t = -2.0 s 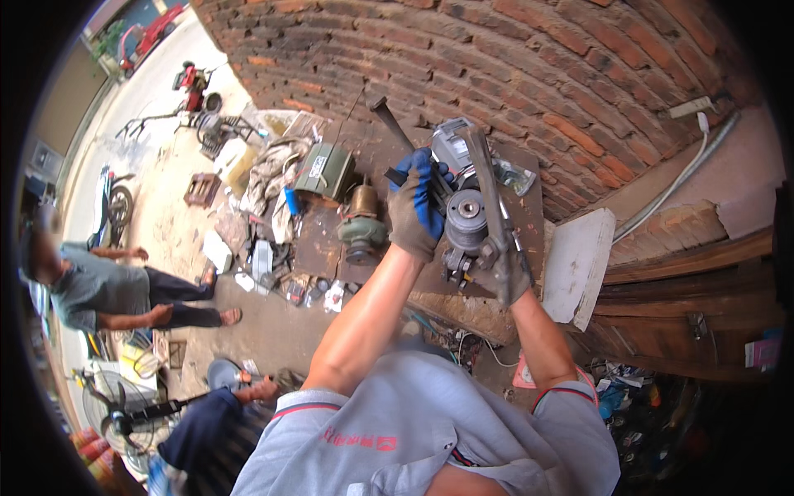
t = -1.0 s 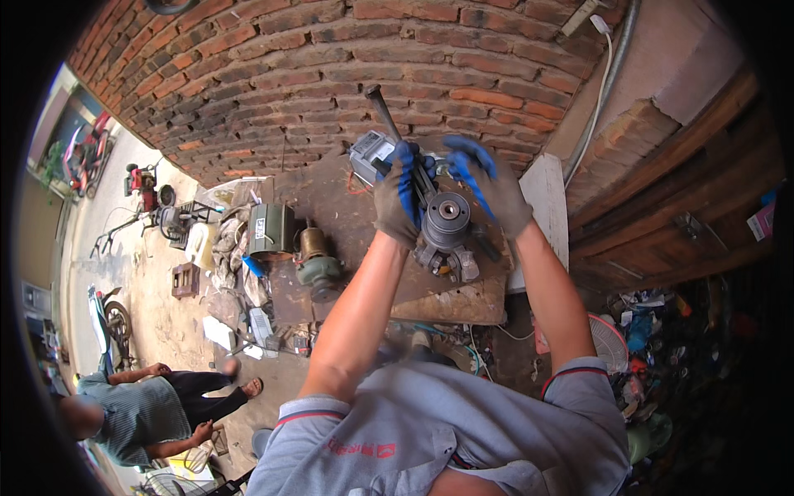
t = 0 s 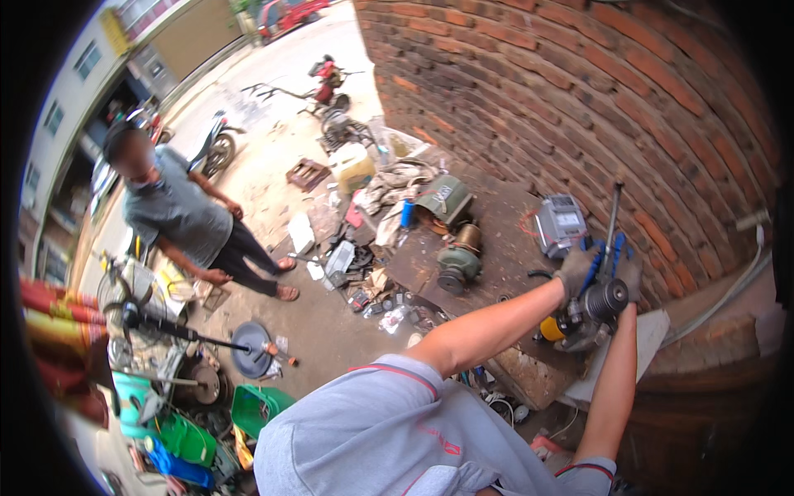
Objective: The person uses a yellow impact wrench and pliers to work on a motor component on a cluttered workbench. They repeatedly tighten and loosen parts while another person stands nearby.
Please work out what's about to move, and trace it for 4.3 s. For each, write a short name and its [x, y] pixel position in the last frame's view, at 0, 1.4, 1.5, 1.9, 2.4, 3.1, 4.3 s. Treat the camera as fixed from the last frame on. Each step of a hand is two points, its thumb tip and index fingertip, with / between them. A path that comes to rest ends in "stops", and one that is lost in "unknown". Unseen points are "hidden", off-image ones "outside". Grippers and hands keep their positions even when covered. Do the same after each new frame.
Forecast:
yellow hydraulic gear puller: [583, 310] [602, 321] [606, 322] [616, 325] [606, 310] [591, 291] [586, 283]
left hand: [605, 243]/[607, 243] [618, 258]/[615, 255] [618, 270]/[619, 265] [597, 318]/[605, 299] [568, 335]/[596, 317] [557, 300]/[588, 291] [551, 309]/[583, 277]
right hand: [622, 244]/[620, 248] [646, 318]/[652, 295] [649, 315]/[655, 294] [651, 322]/[655, 299] [638, 313]/[644, 288] [599, 328]/[599, 314] [572, 317]/[570, 312]

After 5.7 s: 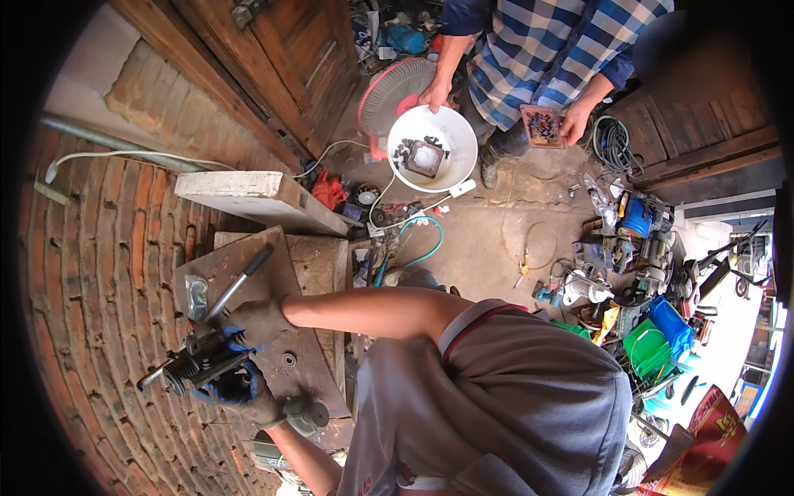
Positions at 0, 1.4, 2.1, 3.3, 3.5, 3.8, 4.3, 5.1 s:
yellow hydraulic gear puller: [208, 355] [212, 352] [205, 346] [237, 332] [240, 329] [245, 348] [301, 364] [409, 377]
left hand: [245, 358]/[198, 375] [243, 355]/[194, 367] [210, 370]/[184, 369] [232, 334]/[192, 340] [243, 334]/[198, 339] [245, 358]/[206, 372] [284, 412]/[262, 389] [371, 387]/[372, 347]
right hand: [234, 344]/[226, 339] [231, 336]/[229, 333] [232, 334]/[218, 320] [278, 322]/[251, 318] [266, 316]/[241, 316] [248, 334]/[243, 343] [306, 335]/[316, 345] [421, 384]/[419, 376]

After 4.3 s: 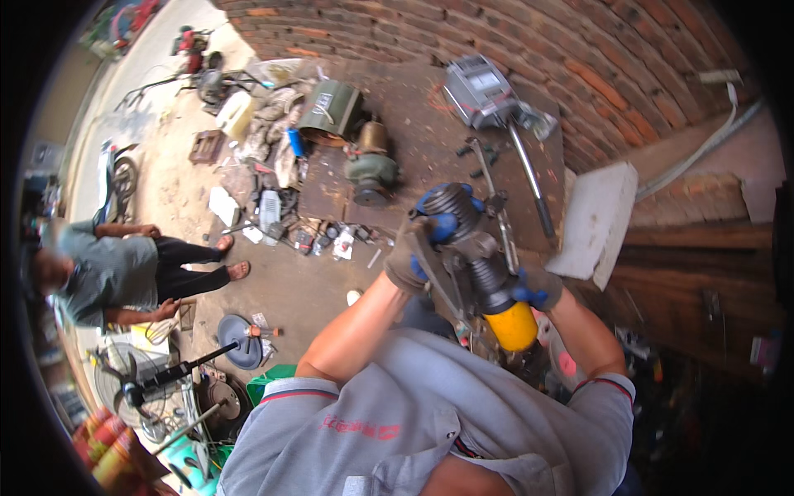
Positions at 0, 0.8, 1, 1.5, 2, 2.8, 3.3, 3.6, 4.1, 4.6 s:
yellow hydraulic gear puller: [481, 263] [402, 341] [399, 361] [395, 391] [394, 389] [386, 393] [383, 413] [379, 410] [393, 399] [373, 339]
left hand: [446, 220]/[466, 190] [397, 291]/[442, 313] [406, 315]/[425, 329] [398, 336]/[408, 339] [375, 329]/[367, 319] [361, 322]/[375, 339] [416, 380]/[439, 371] [439, 334]/[452, 337] [423, 313]/[439, 330] [351, 225]/[417, 257]
right hand: [512, 293]/[470, 261] [401, 362]/[395, 348] [402, 379]/[382, 368] [401, 405]/[383, 385] [403, 395]/[377, 372] [387, 398]/[371, 388] [394, 415]/[375, 404] [395, 411]/[375, 402] [398, 397]/[375, 390] [377, 352]/[366, 335]

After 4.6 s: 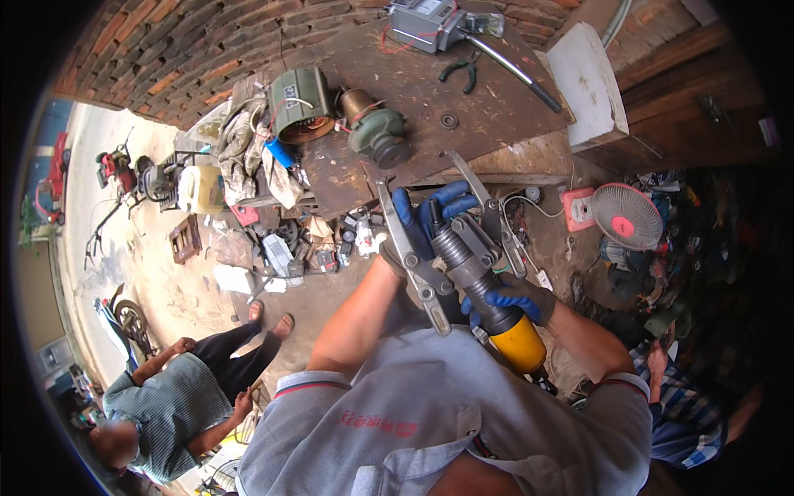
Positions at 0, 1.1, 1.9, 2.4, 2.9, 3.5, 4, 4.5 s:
yellow hydraulic gear puller: [481, 288] [456, 258] [449, 256] [448, 249] [448, 253] [446, 255] [442, 257] [438, 250]
left hand: [396, 186]/[469, 187] [403, 172]/[425, 157] [374, 199]/[387, 202] [383, 177]/[394, 183] [384, 176]/[394, 181] [371, 174]/[398, 169] [347, 174]/[409, 155] [352, 169]/[403, 150]
right hand: [493, 297]/[467, 292] [460, 269]/[447, 266] [460, 274]/[445, 269] [458, 275]/[448, 265] [448, 281]/[444, 265] [444, 285]/[442, 272] [440, 289]/[443, 273] [437, 282]/[438, 264]

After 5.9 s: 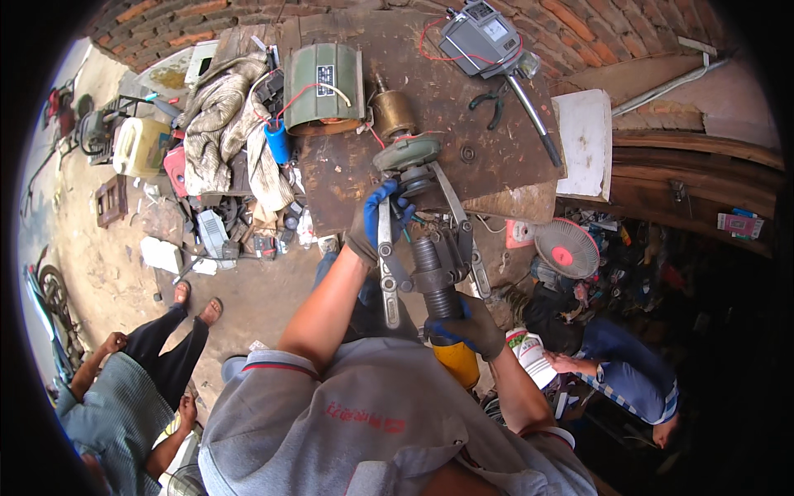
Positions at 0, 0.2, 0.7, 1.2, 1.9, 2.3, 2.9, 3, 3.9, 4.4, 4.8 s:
small dark metal socket: [397, 208] [400, 206] hidden hidden [407, 206] [407, 206] [406, 211] [408, 214] [420, 204] [425, 217] [425, 219]
left hand: [387, 183]/[400, 180] [389, 181]/[418, 176] [391, 192]/[405, 186] [394, 193]/[394, 189] [375, 182]/[428, 173] [378, 178]/[435, 171] [383, 177]/[434, 172] [390, 188]/[431, 184] [424, 206]/[438, 205] [417, 195]/[430, 205] [415, 194]/[432, 204]
right hand: [438, 325]/[432, 307] [434, 327]/[429, 311] [446, 326]/[437, 305] [446, 322]/[439, 302] [438, 319]/[437, 302] [449, 321]/[438, 304] [452, 319]/[440, 303] [455, 319]/[441, 303] [457, 321]/[443, 303] [458, 323]/[447, 305] [455, 332]/[442, 315]

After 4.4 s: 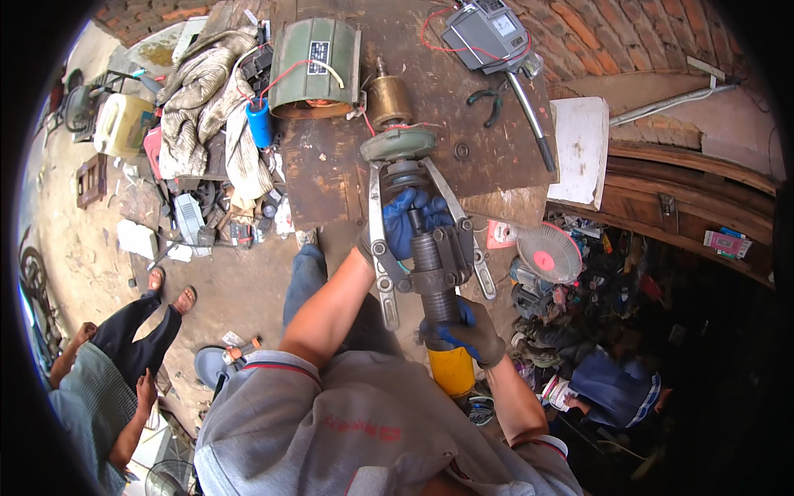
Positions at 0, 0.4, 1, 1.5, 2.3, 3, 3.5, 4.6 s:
left hand: [406, 190]/[419, 202] [404, 189]/[422, 201] [405, 190]/[423, 200] [367, 203]/[400, 208] [355, 176]/[431, 181] [358, 174]/[439, 176] [367, 170]/[442, 176] [369, 177]/[430, 184]

